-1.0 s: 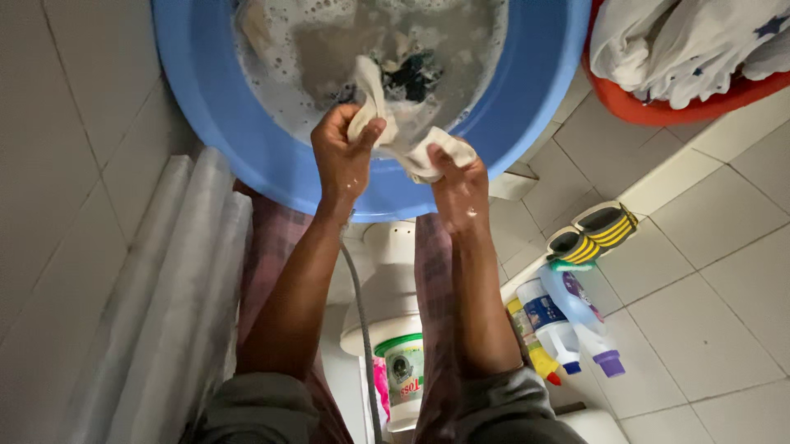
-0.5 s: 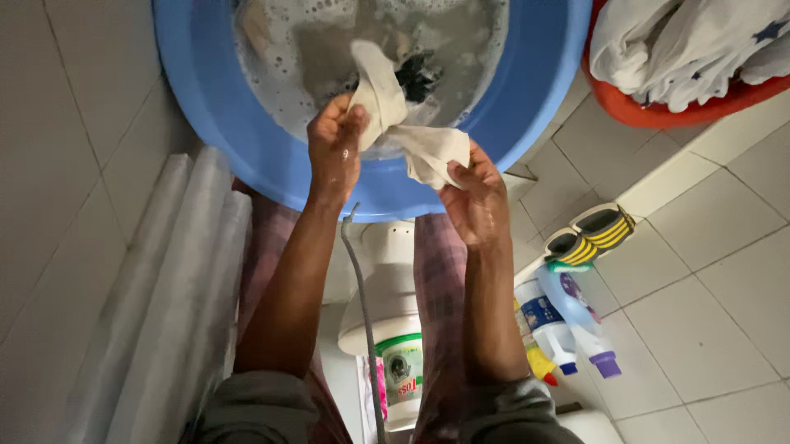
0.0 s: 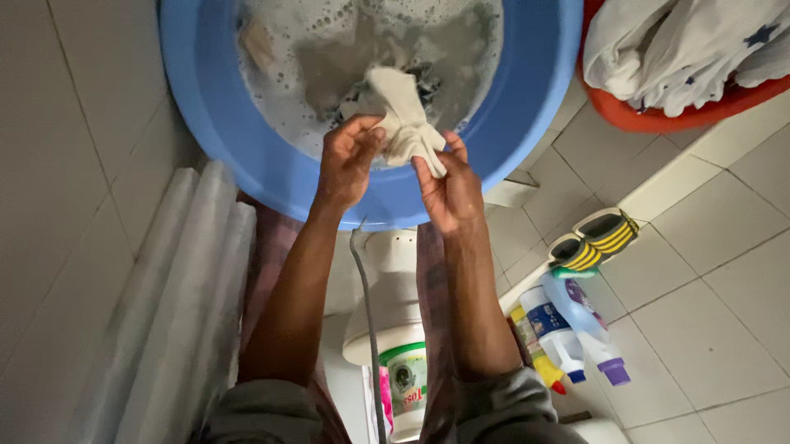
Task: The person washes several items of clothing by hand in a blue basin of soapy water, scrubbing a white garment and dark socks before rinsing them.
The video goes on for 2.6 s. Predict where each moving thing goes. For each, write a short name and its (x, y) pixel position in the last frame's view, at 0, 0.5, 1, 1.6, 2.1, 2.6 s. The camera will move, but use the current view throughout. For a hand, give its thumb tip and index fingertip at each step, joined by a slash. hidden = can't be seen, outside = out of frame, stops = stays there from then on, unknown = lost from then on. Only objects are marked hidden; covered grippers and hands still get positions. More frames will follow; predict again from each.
small white sock: (405, 123) (402, 118) (398, 80) (403, 167) (413, 154) (422, 140)
left hand: (382, 128)/(388, 119) (395, 142)/(402, 131) (375, 152)/(378, 143) (400, 129)/(397, 131) (410, 150)/(428, 151) (427, 173)/(426, 174)
right hand: (440, 155)/(444, 136) (422, 139)/(424, 118) (393, 99)/(397, 85) (406, 184)/(410, 142) (446, 133)/(402, 105) (434, 123)/(420, 106)

